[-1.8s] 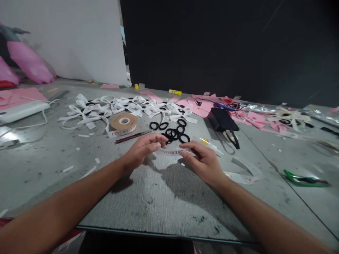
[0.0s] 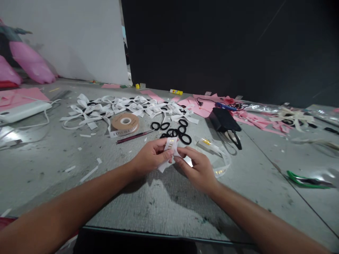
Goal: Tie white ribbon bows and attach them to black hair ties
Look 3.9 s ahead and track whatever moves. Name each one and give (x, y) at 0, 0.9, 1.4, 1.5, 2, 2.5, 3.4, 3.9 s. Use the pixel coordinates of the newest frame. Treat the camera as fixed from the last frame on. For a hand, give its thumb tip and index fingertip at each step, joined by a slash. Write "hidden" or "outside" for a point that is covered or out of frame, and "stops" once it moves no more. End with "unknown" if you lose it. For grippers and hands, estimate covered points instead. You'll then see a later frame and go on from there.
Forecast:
white printed ribbon strip: (171, 151) (177, 153) (174, 149) (174, 149) (175, 148) (173, 148) (168, 148) (189, 125)
left hand: (176, 153)/(180, 146) (176, 154)/(173, 148) (175, 152)/(173, 154) (175, 151)/(174, 154) (176, 153)/(175, 157) (176, 151)/(175, 155) (155, 137)/(148, 147) (171, 156)/(162, 158)
right hand: (175, 158)/(171, 156) (179, 150)/(176, 152) (174, 155)/(174, 148) (176, 153)/(175, 153) (176, 155)/(181, 152) (176, 156)/(180, 148) (189, 174)/(185, 166) (213, 98)/(195, 82)

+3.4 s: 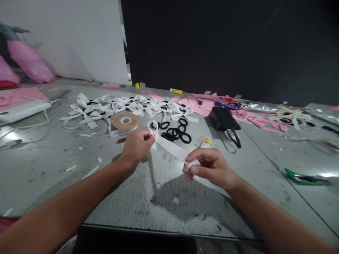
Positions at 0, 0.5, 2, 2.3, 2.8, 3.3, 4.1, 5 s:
white printed ribbon strip: (168, 147) (190, 124) (166, 100) (168, 104) (176, 101) (171, 103) (174, 111) (166, 91)
left hand: (155, 136)/(148, 146) (171, 154)/(162, 156) (167, 99)/(165, 108) (168, 106)/(160, 112) (175, 101)/(172, 107) (173, 107)/(165, 111) (169, 114)/(163, 117) (163, 91)/(163, 91)
right hand: (190, 172)/(186, 164) (213, 97)/(195, 80) (162, 104)/(166, 106) (165, 101)/(170, 107) (176, 100)/(176, 103) (171, 96)/(170, 99) (164, 102)/(165, 108) (168, 94)/(167, 104)

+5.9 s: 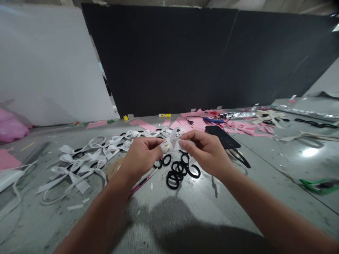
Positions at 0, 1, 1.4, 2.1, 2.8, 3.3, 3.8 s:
white printed ribbon strip: (172, 143) (177, 150) (175, 147) (176, 146) (177, 150) (175, 160) (176, 151)
left hand: (170, 148)/(171, 149) (174, 145)/(177, 145) (172, 148)/(172, 147) (172, 147)/(169, 150) (171, 149)/(170, 148) (169, 152)/(170, 156) (172, 146)/(170, 149)
right hand: (180, 141)/(181, 144) (175, 147)/(176, 140) (179, 144)/(177, 141) (179, 146)/(176, 135) (181, 144)/(178, 136) (174, 148)/(177, 137) (177, 147)/(178, 135)

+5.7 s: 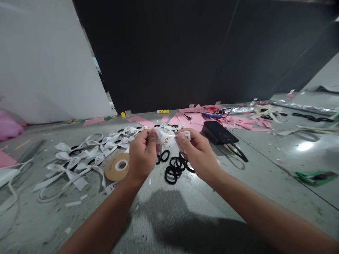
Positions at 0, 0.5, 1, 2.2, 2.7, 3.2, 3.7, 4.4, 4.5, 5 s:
white printed ribbon strip: (168, 137) (172, 133) (171, 135) (168, 140) (166, 139) (165, 138) (173, 132) (159, 139) (164, 139) (162, 137)
left hand: (156, 129)/(158, 145) (167, 135)/(164, 130) (173, 140)/(173, 143) (165, 133)/(167, 137) (158, 131)/(160, 138) (169, 134)/(165, 135) (172, 142)/(170, 138) (170, 142)/(166, 149) (166, 139)/(162, 149) (156, 128)/(151, 134)
right hand: (178, 132)/(176, 139) (179, 129)/(177, 133) (176, 135)/(174, 135) (174, 134)/(171, 140) (178, 133)/(170, 136) (169, 140)/(173, 148) (179, 130)/(182, 137) (170, 141)/(174, 158) (171, 141)/(174, 159) (173, 145)/(176, 162)

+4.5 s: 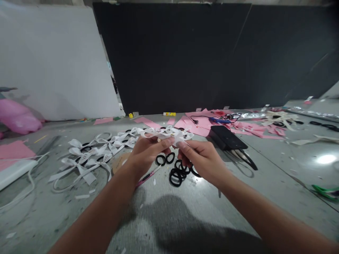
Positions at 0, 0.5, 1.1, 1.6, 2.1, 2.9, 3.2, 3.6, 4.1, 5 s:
white printed ribbon strip: (172, 140) (170, 138) (179, 144) (171, 139) (171, 140) (174, 141) (185, 136) (175, 139) (175, 139) (172, 143)
left hand: (174, 140)/(169, 150) (165, 129)/(159, 134) (174, 133)/(172, 144) (155, 125)/(158, 136) (175, 160)/(176, 152) (180, 152)/(170, 169) (183, 150)/(183, 165) (185, 164)/(188, 149) (181, 134)/(179, 145) (153, 126)/(157, 139)
right hand: (179, 142)/(181, 160) (181, 147)/(183, 163) (183, 139)/(177, 138) (187, 137)/(183, 142) (190, 135)/(186, 134) (183, 153)/(181, 149) (185, 141)/(190, 151) (182, 150)/(182, 148) (186, 138)/(184, 141) (187, 136)/(191, 144)

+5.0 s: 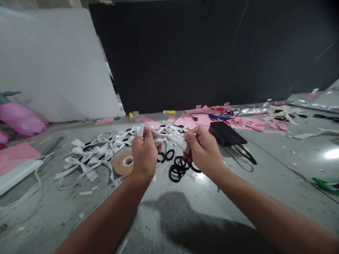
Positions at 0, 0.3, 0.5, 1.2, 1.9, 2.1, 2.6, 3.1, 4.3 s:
white printed ribbon strip: (168, 139) (168, 133) (166, 136) (177, 149) (194, 181) (194, 179) (197, 182) (203, 178) (190, 188)
left hand: (150, 123)/(155, 136) (158, 122)/(164, 129) (175, 136)/(175, 141) (182, 139)/(176, 146) (190, 188)/(187, 180) (188, 183)/(186, 186) (189, 185)/(188, 195) (193, 196)/(193, 209) (177, 173)/(176, 179)
right hand: (183, 132)/(187, 139) (187, 125)/(189, 133) (184, 129)/(186, 128) (198, 170)/(210, 156) (189, 187)/(192, 197) (189, 185)/(193, 190) (191, 182)/(189, 178) (202, 168)/(205, 173) (198, 180)/(194, 183)

